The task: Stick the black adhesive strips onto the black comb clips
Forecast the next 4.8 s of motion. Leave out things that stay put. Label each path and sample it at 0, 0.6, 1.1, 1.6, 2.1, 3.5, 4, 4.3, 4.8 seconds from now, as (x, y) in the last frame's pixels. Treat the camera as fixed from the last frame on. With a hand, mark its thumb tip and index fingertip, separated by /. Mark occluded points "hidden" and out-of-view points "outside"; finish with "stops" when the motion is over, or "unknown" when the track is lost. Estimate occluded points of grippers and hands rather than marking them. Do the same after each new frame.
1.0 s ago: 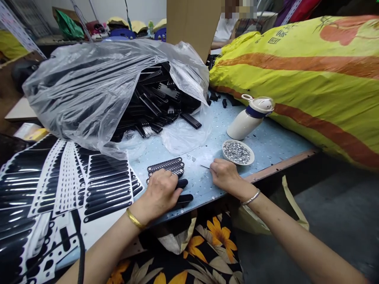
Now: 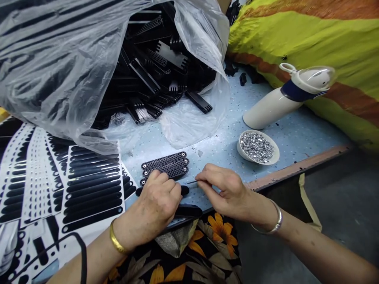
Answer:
thin metal pick: (193, 182) (187, 185) hidden hidden hidden (202, 152) stops
black adhesive strip: (184, 190) (184, 190) (184, 190) (184, 190) (183, 191) (181, 191) (162, 194) (165, 191) (164, 187)
left hand: (174, 193)/(176, 200) (174, 194)/(175, 203) (177, 192)/(177, 200) (177, 191)/(173, 201) (178, 192)/(175, 199) (178, 192)/(178, 194) (144, 183)/(148, 186) (145, 189)/(145, 193) (146, 190)/(146, 196)
right hand: (203, 180)/(197, 187) (195, 180)/(197, 196) (191, 181)/(194, 193) (197, 187)/(197, 199) (193, 182)/(195, 191) (194, 190)/(192, 191) (184, 187)/(186, 193) (182, 185)/(186, 191) (182, 179)/(186, 185)

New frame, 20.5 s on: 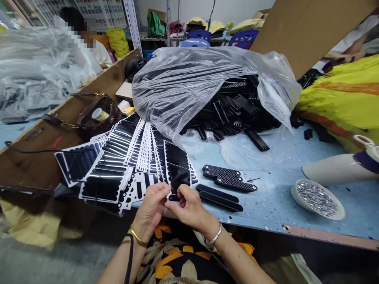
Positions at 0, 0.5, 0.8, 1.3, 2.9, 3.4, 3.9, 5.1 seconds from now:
white sheet of black adhesive strips: (179, 174) (180, 173) (181, 174) (152, 179) hidden hidden (143, 155) (143, 155)
black adhesive strip: (175, 198) (171, 197) (173, 200) (197, 191) (297, 212) (306, 194) (315, 176) (239, 174)
perforated black comb clip: (236, 185) (236, 185) (236, 185) (236, 185) (236, 185) (236, 185) (236, 185) (217, 184)
left hand: (173, 187)/(168, 195) (171, 187)/(167, 194) (170, 187)/(167, 195) (141, 165)/(139, 163) unknown
right hand: (166, 200)/(179, 202) (172, 192)/(177, 201) (179, 191)/(179, 202) (218, 196)/(211, 194) (285, 222)/(281, 203) (231, 205)/(236, 207) (320, 200)/(302, 194) (246, 188)/(242, 188)

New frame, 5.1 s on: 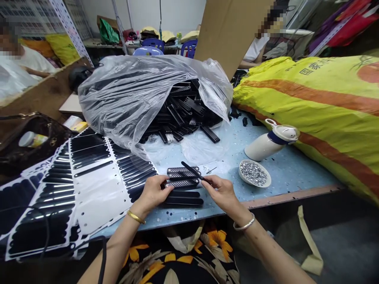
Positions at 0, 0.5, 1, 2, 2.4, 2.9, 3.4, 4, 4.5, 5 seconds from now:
black adhesive strip: (192, 170) (185, 180) (181, 180) (180, 182) (180, 182) (180, 182) (181, 181) stops
left hand: (170, 185)/(172, 182) (167, 184)/(171, 176) (168, 185)/(171, 182) (167, 184)/(171, 181) (167, 184)/(170, 182) (167, 179)/(170, 182) stops
right hand: (202, 181)/(200, 181) (201, 181)/(197, 180) (195, 181)/(191, 179) (193, 182)/(190, 183) (193, 183)/(191, 185) (193, 183)/(192, 186) (192, 183)/(190, 182) (193, 185)/(189, 181) (206, 178)/(203, 176) (214, 180)/(211, 180)

